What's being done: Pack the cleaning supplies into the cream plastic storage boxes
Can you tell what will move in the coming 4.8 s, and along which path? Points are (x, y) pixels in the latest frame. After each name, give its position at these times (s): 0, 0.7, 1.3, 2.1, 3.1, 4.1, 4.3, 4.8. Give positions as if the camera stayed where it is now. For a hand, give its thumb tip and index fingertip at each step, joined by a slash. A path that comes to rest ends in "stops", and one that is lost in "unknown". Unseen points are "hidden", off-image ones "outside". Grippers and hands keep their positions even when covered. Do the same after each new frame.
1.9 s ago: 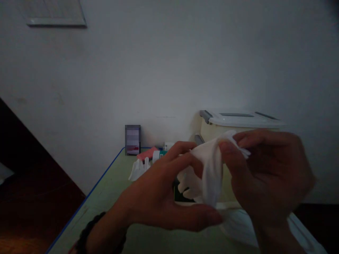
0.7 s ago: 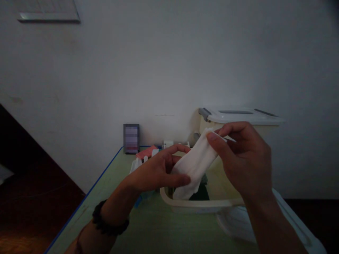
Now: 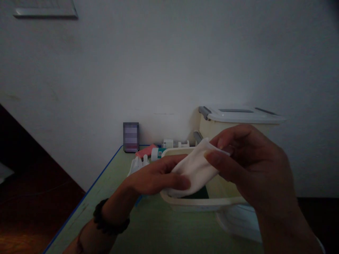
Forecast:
white fabric glove: (194, 169) (197, 184) (197, 172) (202, 160) (192, 152) (182, 153) (181, 153) (174, 156)
left hand: (191, 185)/(203, 173) (196, 219)/(195, 206) (196, 182)/(190, 181) (192, 176)/(186, 169) (185, 171)/(183, 145) (188, 158)/(187, 164) (188, 156)/(186, 167) (178, 148)/(184, 156)
right hand: (203, 153)/(218, 153) (211, 174)/(231, 168) (205, 158)/(215, 150) (221, 128)/(230, 128) (214, 127)/(225, 128) (194, 148)/(200, 126) (193, 144)/(194, 137) (187, 155)/(180, 152)

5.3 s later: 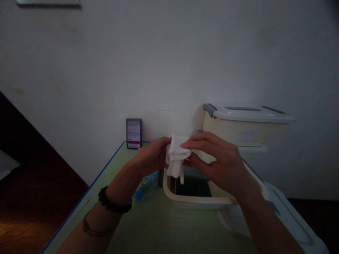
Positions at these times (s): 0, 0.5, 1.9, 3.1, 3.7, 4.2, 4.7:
white fabric glove: (177, 153) (172, 149) (184, 146) (221, 179) (220, 187) (222, 184) (219, 184)
left hand: (175, 141)/(181, 148) (175, 136)/(188, 142) (190, 161)/(191, 160) (191, 167)/(195, 167) (192, 170)/(194, 172) (191, 170)/(195, 172) (184, 162)/(189, 163)
right hand: (188, 154)/(181, 149) (179, 165)/(172, 158) (192, 144)/(193, 144) (221, 174)/(214, 173) (204, 171)/(201, 167) (215, 171)/(212, 175) (209, 170)/(210, 175)

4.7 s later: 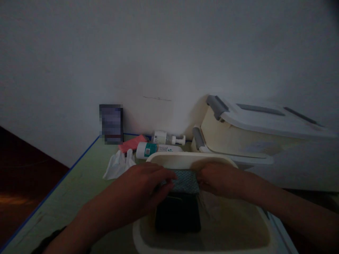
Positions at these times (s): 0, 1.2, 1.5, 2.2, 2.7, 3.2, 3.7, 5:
white fabric glove: (210, 205) outside stops
white fabric glove: (119, 166) (108, 154) (141, 200) (141, 171) (207, 180) (210, 216) (184, 209) hidden
left hand: (171, 185)/(177, 184) (112, 148)/(112, 146) (131, 171)/(128, 160) (118, 122)/(85, 69) (152, 142)/(136, 94) (186, 209)/(193, 194) (189, 232)/(188, 172) (185, 253)/(193, 184)
right hand: (201, 183)/(202, 187) (177, 196)/(174, 179) (168, 206)/(172, 157) outside/(170, 188) (219, 185)/(209, 182) (217, 209)/(205, 196) (244, 176)/(222, 171) unknown

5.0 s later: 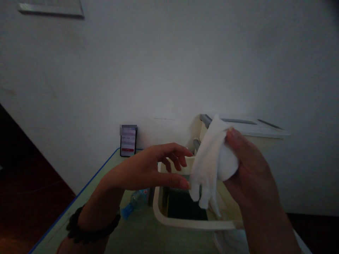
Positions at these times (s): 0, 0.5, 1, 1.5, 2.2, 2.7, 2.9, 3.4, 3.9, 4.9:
white fabric glove: (211, 161) (202, 159) (202, 168) (201, 167) (199, 167) (192, 157) (194, 166) (181, 171) (182, 172) (180, 174)
left hand: (189, 187)/(192, 159) (187, 170)/(183, 165) (187, 188)/(193, 182) (187, 190)/(189, 186) (185, 191)/(187, 180) (182, 178)/(184, 166) (180, 190)/(182, 179) (179, 157)/(174, 155) (178, 155)/(173, 154) (184, 152)/(187, 148)
right hand: (226, 128)/(218, 136) (232, 125)/(219, 128) (226, 127)/(215, 132) (224, 129)/(214, 134) (215, 130)/(210, 133) (211, 135)/(205, 137) (205, 143)/(199, 148) (190, 157)/(186, 154) (196, 155)/(196, 154) (190, 154)/(191, 152)

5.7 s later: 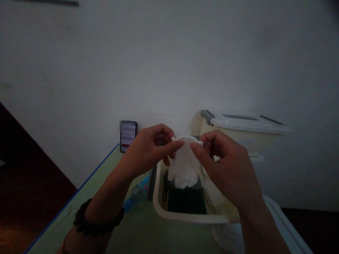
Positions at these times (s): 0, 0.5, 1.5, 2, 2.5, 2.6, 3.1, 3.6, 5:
white fabric glove: (185, 162) (181, 167) (181, 168) (185, 170) (182, 172) (181, 170) (189, 163) (206, 151) (201, 157)
left hand: (185, 145)/(175, 143) (186, 148)/(185, 148) (169, 155)/(169, 143) (178, 152)/(180, 150) (187, 155)/(182, 143) (194, 165)/(187, 143) (206, 180)/(201, 157) (197, 175)/(198, 169) (185, 182)/(196, 164)
right hand: (193, 145)/(199, 150) (187, 148)/(185, 147) (195, 154)/(189, 149) (193, 150)/(186, 149) (190, 153)/(190, 149) (190, 151)/(192, 148) (204, 138)/(212, 142) (232, 123)/(241, 132) (209, 131)/(218, 139)

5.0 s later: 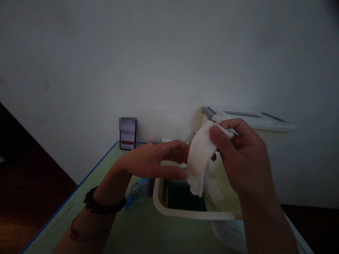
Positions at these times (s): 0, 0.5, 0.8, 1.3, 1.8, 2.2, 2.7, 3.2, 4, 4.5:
white fabric glove: (201, 154) (196, 154) (197, 154) (195, 155) (192, 156) (194, 152) (183, 152) (183, 150) (174, 153) (175, 148)
left hand: (185, 179)/(196, 161) (196, 180)/(197, 159) (201, 189)/(199, 146) (193, 180)/(191, 165) (189, 182)/(192, 169) (190, 173)/(189, 173) (193, 154)/(189, 165) (185, 142)/(192, 157) (175, 138)/(177, 143) (179, 132)/(187, 141)
right hand: (210, 127)/(220, 135) (212, 128)/(223, 135) (209, 129)/(221, 137) (212, 129)/(223, 138) (210, 129)/(221, 136) (214, 126)/(225, 130) (199, 141)/(201, 132) (195, 149)/(189, 140) (184, 159)/(172, 151) (193, 149)/(180, 141)

